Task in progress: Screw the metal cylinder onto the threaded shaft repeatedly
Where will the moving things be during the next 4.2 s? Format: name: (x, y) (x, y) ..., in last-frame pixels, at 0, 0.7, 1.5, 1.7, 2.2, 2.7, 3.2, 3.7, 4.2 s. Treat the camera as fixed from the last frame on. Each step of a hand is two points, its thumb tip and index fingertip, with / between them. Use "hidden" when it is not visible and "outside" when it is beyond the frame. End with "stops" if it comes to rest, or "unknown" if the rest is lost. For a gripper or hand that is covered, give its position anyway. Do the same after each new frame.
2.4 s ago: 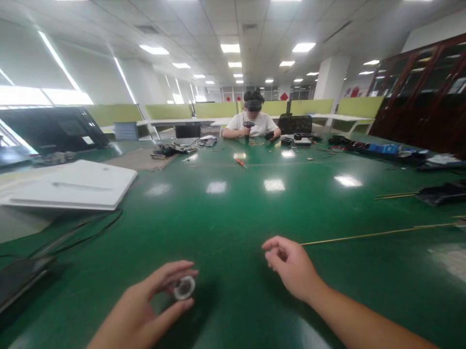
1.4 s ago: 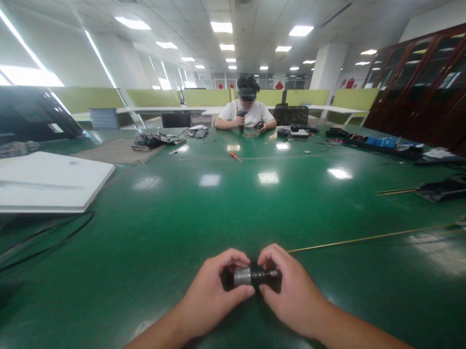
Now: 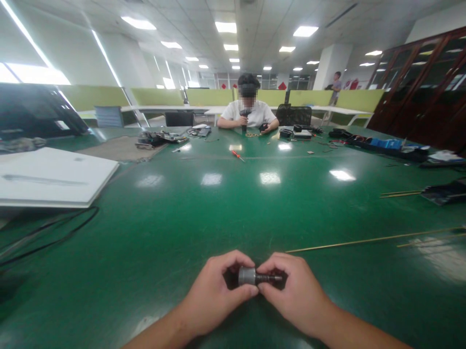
left hand: (257, 289)/(256, 276) (257, 289)/(254, 276) (257, 290)/(255, 277) (258, 289)/(254, 276) (259, 291)/(255, 277) (256, 288)/(254, 276) (256, 288)/(254, 274) (255, 284)/(251, 271) (254, 282)/(250, 268)

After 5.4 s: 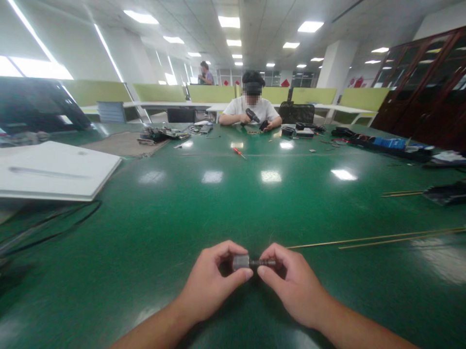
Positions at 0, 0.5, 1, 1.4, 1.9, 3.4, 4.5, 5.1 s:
metal cylinder with dark shaft: (248, 262) (246, 259) (246, 258) (244, 257) (244, 256) (242, 255) (240, 252) (233, 241)
small metal coil spring: (263, 263) (263, 259) (265, 259) (266, 259) (267, 258) (271, 257) (271, 253) (276, 249)
left hand: (252, 271)/(247, 261) (251, 266)/(246, 258) (250, 265)/(246, 257) (249, 263)/(245, 256) (249, 261)/(245, 254) (247, 259)/(244, 253) (245, 256)/(242, 250) (236, 243)/(237, 233)
right hand: (261, 270)/(263, 273) (261, 267)/(260, 269) (261, 267)/(261, 269) (261, 266)/(262, 268) (262, 264)/(263, 269) (264, 261)/(266, 267) (265, 260)/(265, 261) (268, 251)/(270, 257)

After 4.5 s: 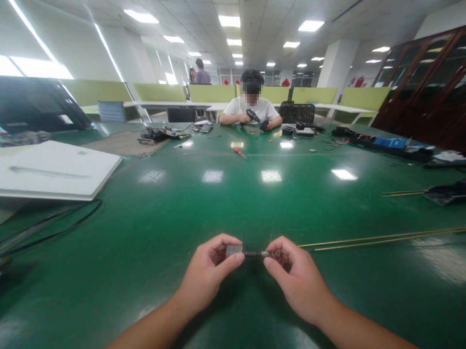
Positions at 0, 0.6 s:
metal cylinder with dark shaft: (241, 252) (234, 241)
left hand: (246, 256)/(242, 250) (237, 244)/(238, 233)

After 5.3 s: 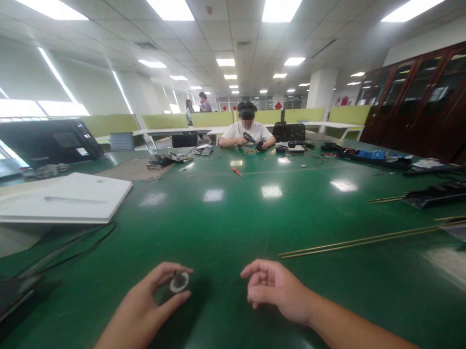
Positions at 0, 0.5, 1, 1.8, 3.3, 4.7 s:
metal cylinder with dark shaft: (179, 281) (244, 260) (249, 269) (250, 271) (248, 273) (250, 268)
left hand: (191, 293)/(186, 277) (248, 269)/(250, 261) (250, 277)/(247, 268) (252, 278)/(249, 269) (250, 282)/(249, 273) (250, 277)/(251, 268)
right hand: (247, 301)/(243, 281) (257, 275)/(252, 248) (263, 282)/(253, 261) (258, 280)/(252, 272) (258, 286)/(251, 276) (259, 277)/(255, 274)

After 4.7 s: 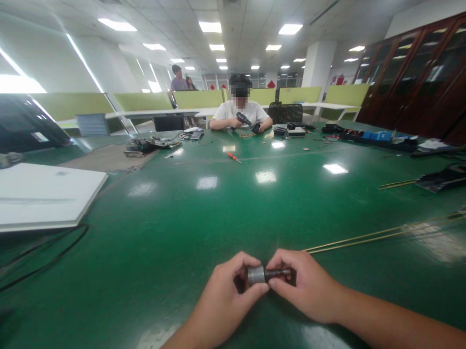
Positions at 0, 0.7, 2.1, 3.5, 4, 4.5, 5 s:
metal cylinder with dark shaft: (261, 274) (262, 275) (258, 271) (256, 270) (254, 268) stops
left hand: (264, 286)/(263, 275) (265, 286)/(263, 273) (262, 279)/(259, 269) (261, 277)/(257, 268) (259, 274)/(255, 266) (257, 272)/(253, 264) (257, 271)/(252, 263)
right hand: (274, 284)/(269, 281) (274, 285)/(271, 281) (272, 278)/(272, 277) (274, 277)/(276, 278) stops

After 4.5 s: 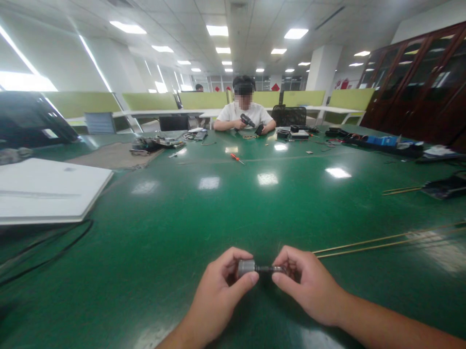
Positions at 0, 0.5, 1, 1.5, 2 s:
small metal coil spring: (279, 269) (279, 267) (280, 266) (282, 266) (287, 261)
left hand: (258, 272)/(254, 265) (258, 271)/(252, 263) (258, 270)/(252, 263) (257, 270)/(250, 262) (253, 266)/(244, 259)
right hand: (274, 276)/(278, 278) (273, 276)/(278, 277) (274, 273)/(278, 275) (274, 272)/(279, 273) (276, 265)/(281, 268)

